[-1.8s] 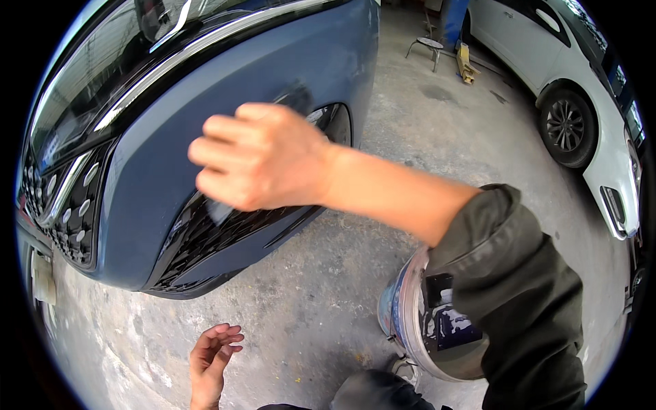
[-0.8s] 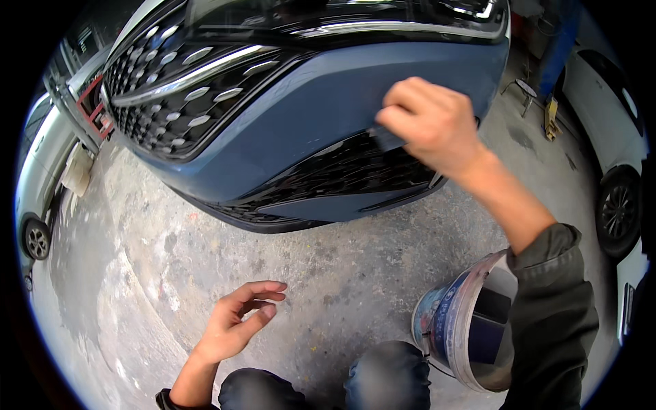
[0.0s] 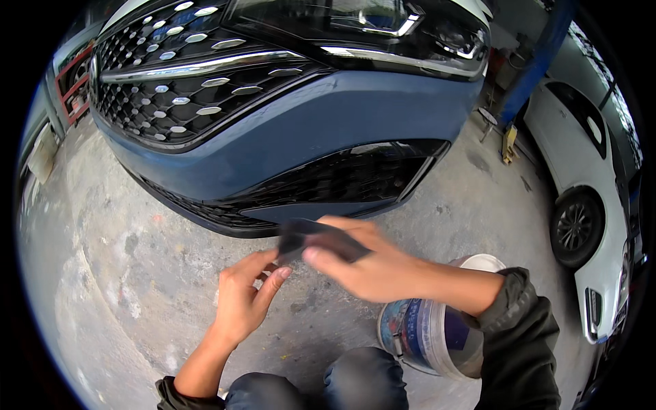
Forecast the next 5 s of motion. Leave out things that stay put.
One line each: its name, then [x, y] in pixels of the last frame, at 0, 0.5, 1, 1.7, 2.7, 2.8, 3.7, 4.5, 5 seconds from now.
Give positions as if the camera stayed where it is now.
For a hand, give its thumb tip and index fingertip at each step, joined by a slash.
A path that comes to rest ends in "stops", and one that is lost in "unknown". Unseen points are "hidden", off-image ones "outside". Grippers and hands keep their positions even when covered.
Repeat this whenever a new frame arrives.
dark sandpaper sheet: [318, 240] [276, 220] [265, 213] [331, 169] [385, 145] [329, 160] [499, 158] [423, 122] [405, 119]
left hand: [283, 275]/[278, 259] [233, 306]/[226, 282] [242, 297]/[239, 274] [205, 320]/[203, 302] [235, 317]/[235, 301] [272, 307]/[275, 289] [264, 326]/[265, 306] [263, 331]/[262, 313] [237, 326]/[237, 310]
right hand: [311, 258]/[304, 240] [291, 205]/[260, 181] [294, 189]/[254, 172] [351, 159]/[318, 119] [398, 152]/[401, 104] [358, 162]/[337, 118] [499, 162]/[501, 145] [407, 129]/[427, 117] [385, 135]/[411, 119]

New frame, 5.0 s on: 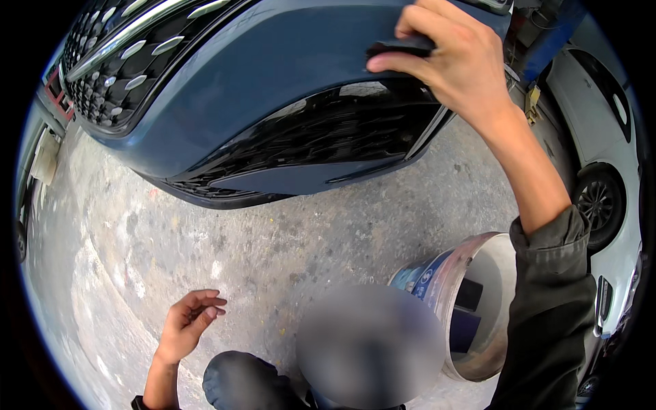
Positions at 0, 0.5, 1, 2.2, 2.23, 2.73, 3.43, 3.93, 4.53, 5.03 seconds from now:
dark sandpaper sheet: [400, 47] [326, 40] [262, 87] [235, 110] [235, 110] [378, 50] [254, 107] [276, 96] [442, 56] [409, 51]
left hand: [219, 310]/[220, 292] [226, 305]/[229, 286] [205, 313]/[207, 298] [192, 313]/[192, 297] [192, 313]/[192, 296] [204, 307]/[204, 290] [204, 315]/[202, 297] [200, 322]/[195, 300] [217, 311]/[212, 286] [234, 305]/[231, 279]
right hand: [371, 72]/[408, 46] [320, 67]/[355, 35] [276, 103]/[282, 74] [243, 108]/[253, 91] [253, 101]/[265, 80] [368, 77]/[393, 48] [275, 102]/[285, 81] [290, 96]/[300, 80] [429, 71]/[460, 52] [391, 75]/[420, 51]

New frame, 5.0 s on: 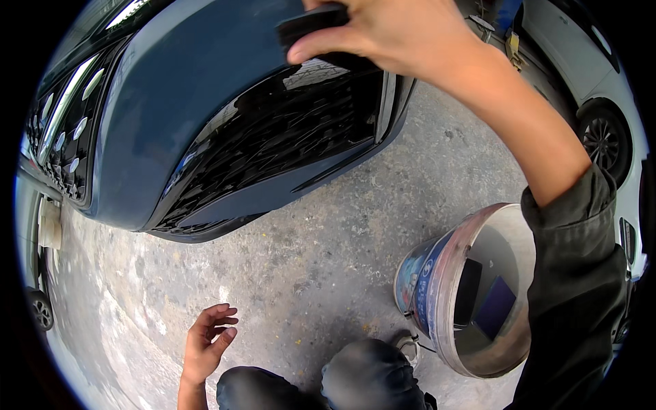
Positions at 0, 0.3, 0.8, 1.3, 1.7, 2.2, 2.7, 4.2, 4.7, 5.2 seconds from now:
dark sandpaper sheet: [313, 23] [387, 14] [412, 14] [436, 39] [432, 50] [267, 114] [176, 184] [340, 26] [405, 42] [414, 12]
left hand: [233, 333]/[226, 308] [224, 335]/[215, 310] [212, 336]/[201, 312] [215, 333]/[203, 307] [216, 340]/[204, 316] [221, 339]/[211, 317] [190, 314]/[179, 294] [171, 153]/[179, 100] [161, 152]/[167, 100] [165, 158]/[168, 110]
right hand: [302, 59]/[326, 17] [373, 40]/[409, 6] [389, 28]/[427, 9] [402, 36]/[443, 27] [401, 39]/[439, 30] [278, 71]/[283, 68] [189, 157]/[165, 155] [233, 73]/[200, 30] [328, 53]/[319, 1] [334, 35]/outside

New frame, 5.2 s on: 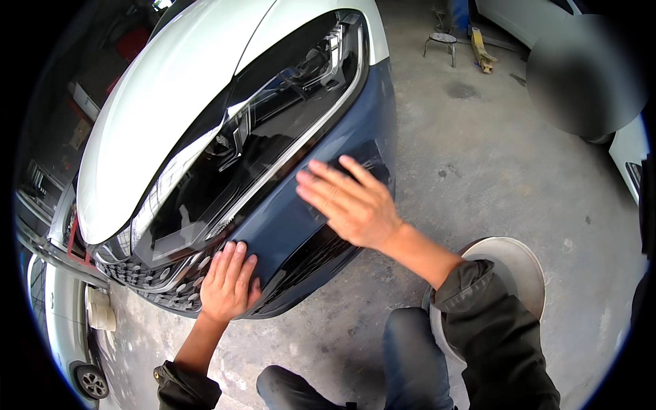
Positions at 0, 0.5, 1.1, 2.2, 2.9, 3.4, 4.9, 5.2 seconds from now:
dark sandpaper sheet: [364, 169] [425, 121] [391, 114] [362, 153] [371, 238] [255, 234] hidden hidden
left hand: [252, 279]/[248, 257] [254, 277]/[253, 253] [255, 277]/[253, 253] [260, 276]/[261, 252] [248, 288]/[248, 265] [256, 295]/[252, 268] [247, 293]/[246, 273] [244, 294]/[243, 276]
right hand: [325, 205]/[301, 188] [429, 91]/[425, 91] [376, 81]/[376, 86] [359, 111]/[370, 119] [348, 190]/[351, 187] [267, 236]/[249, 230] [267, 231]/[264, 227] [316, 175]/[304, 172]

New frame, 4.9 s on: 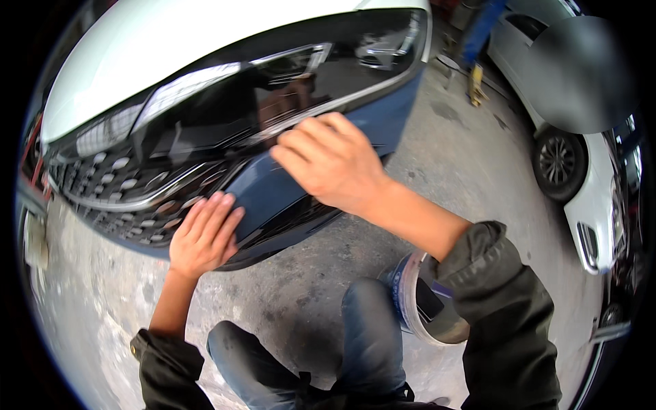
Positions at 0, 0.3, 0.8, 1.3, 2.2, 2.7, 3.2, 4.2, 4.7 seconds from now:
dark sandpaper sheet: hidden hidden [435, 116] [423, 99] [272, 204] [304, 250] [327, 215] [296, 226] [334, 186]
left hand: [227, 235]/[237, 210] [222, 236]/[231, 213] [223, 235]/[229, 212] [222, 237]/[228, 213] [232, 228]/[241, 197] [280, 256]/[283, 264] [237, 218]/[248, 202] [237, 222]/[247, 208] [222, 225]/[227, 209]
right hand: [297, 163]/[298, 157] [360, 127]/[351, 120] [432, 81]/[430, 93] [420, 71]/[421, 78] [287, 138]/[295, 153] [305, 245]/[298, 231] [331, 213]/[302, 186] [300, 210]/[261, 190] [341, 175]/[331, 134]

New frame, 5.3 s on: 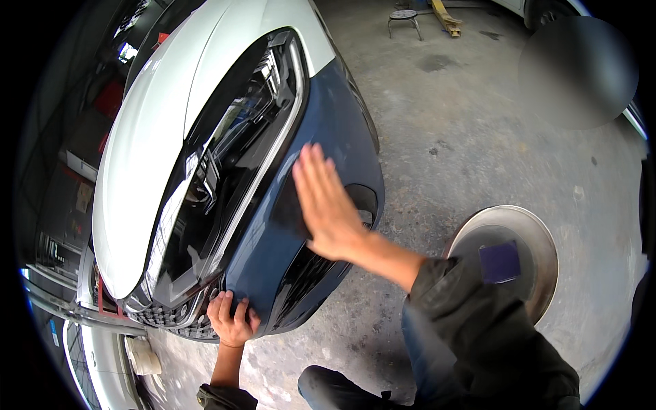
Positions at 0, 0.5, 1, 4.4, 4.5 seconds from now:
dark sandpaper sheet: [290, 207] [282, 202] [314, 113] [590, 133] [578, 130]
white and blue plastic bucket: [502, 261] [502, 261] [502, 261] [544, 179] [535, 184]
left hand: [248, 310]/[242, 300] [243, 311]/[236, 302] [247, 311]/[239, 301] [278, 237]/[271, 208] [272, 238]/[265, 208]
right hand: [314, 219]/[301, 161] [305, 203]/[297, 157] [311, 133]/[323, 93] [578, 141]/[576, 145] [575, 135]/[575, 140]

